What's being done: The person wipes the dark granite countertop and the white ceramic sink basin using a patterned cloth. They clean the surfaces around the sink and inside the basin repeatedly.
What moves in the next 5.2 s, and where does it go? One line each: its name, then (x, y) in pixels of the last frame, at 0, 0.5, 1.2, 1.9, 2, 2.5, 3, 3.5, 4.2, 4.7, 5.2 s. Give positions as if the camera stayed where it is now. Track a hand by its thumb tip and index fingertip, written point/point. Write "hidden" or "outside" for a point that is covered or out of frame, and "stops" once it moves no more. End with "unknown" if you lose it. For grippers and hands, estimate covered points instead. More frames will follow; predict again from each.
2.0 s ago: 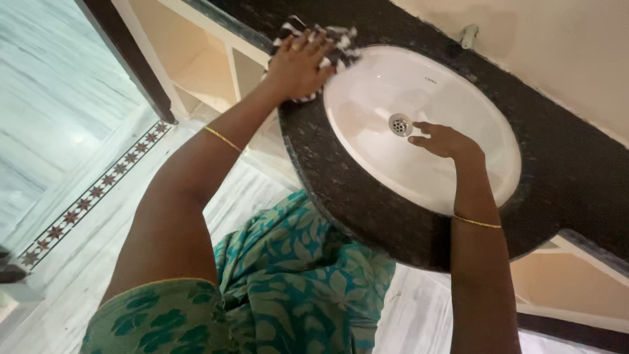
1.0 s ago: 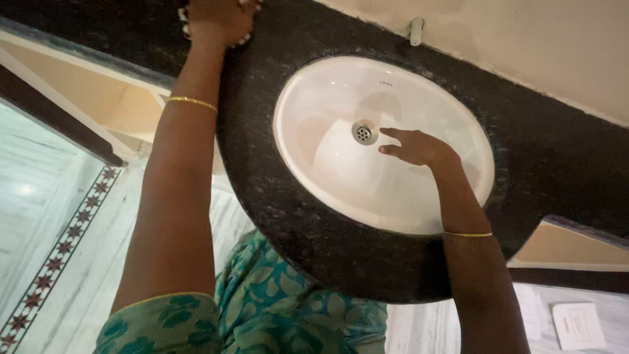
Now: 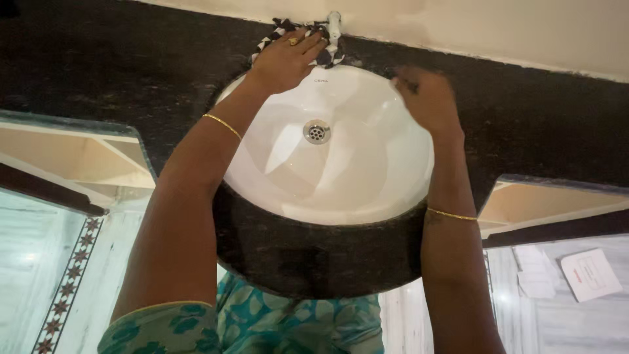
black and white patterned cloth: (298, 46) (331, 48) (407, 74) (376, 53) (351, 49) (231, 62) (231, 111) (281, 137) (379, 156) (358, 177) (318, 170)
left hand: (312, 67)/(322, 41) (336, 63)/(355, 46) (415, 89)/(442, 83) (393, 76)/(398, 48) (371, 72)/(375, 43) (254, 72)/(251, 43) (250, 137)/(251, 112) (310, 168)/(302, 132) (407, 176)/(402, 149) (335, 121)/(335, 123) (217, 119)/(206, 83)
right hand: (394, 82)/(398, 70) (437, 57)/(434, 64) (464, 49)/(459, 55) (454, 50)/(450, 53) (451, 52)/(446, 57) (445, 51)/(436, 57) (447, 50)/(438, 58) (451, 56)/(443, 61) (448, 67)/(440, 70) (423, 67)/(421, 72) (300, 148)/(292, 133)

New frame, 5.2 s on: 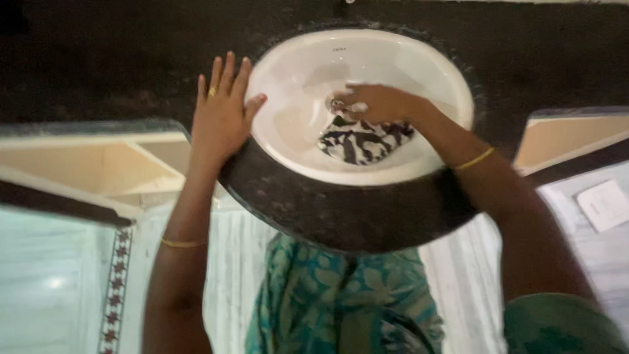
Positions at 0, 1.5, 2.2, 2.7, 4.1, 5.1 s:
black and white patterned cloth: (365, 138) (400, 161) (384, 204) (276, 150) (499, 39) (248, 72)
left hand: (264, 98)/(245, 62) (261, 100)/(247, 69) (263, 95)/(244, 63) (244, 74)/(236, 46) (275, 100)/(256, 61) (263, 95)/(223, 52)
right hand: (344, 118)/(330, 105) (376, 169)/(369, 176) (372, 257)/(345, 240) (252, 194)/(227, 169) (459, 54)/(461, 22) (235, 125)/(212, 94)

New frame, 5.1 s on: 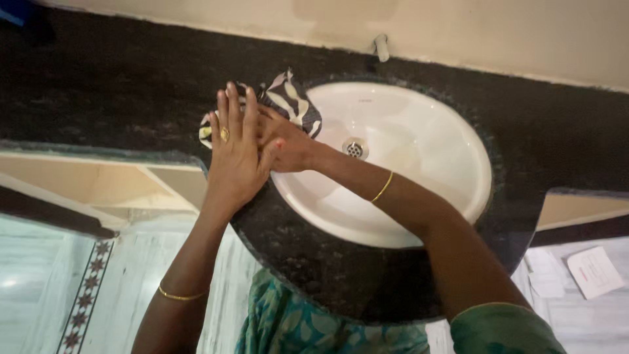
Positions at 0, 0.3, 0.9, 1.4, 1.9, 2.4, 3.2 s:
black and white patterned cloth: (267, 113) (291, 69) (436, 91) (503, 206) (341, 253) (286, 218) (223, 141)
left hand: (281, 139)/(246, 91) (285, 145)/(256, 94) (286, 147)/(260, 99) (266, 133)/(236, 97) (329, 240)/(301, 189) (326, 228)/(306, 194) (272, 132)/(232, 99)
right hand: (244, 162)/(225, 128) (263, 82)/(254, 62) (403, 101)/(409, 72) (477, 210)/(482, 185) (317, 230)/(325, 187) (403, 141)/(403, 120) (382, 166)/(377, 146)

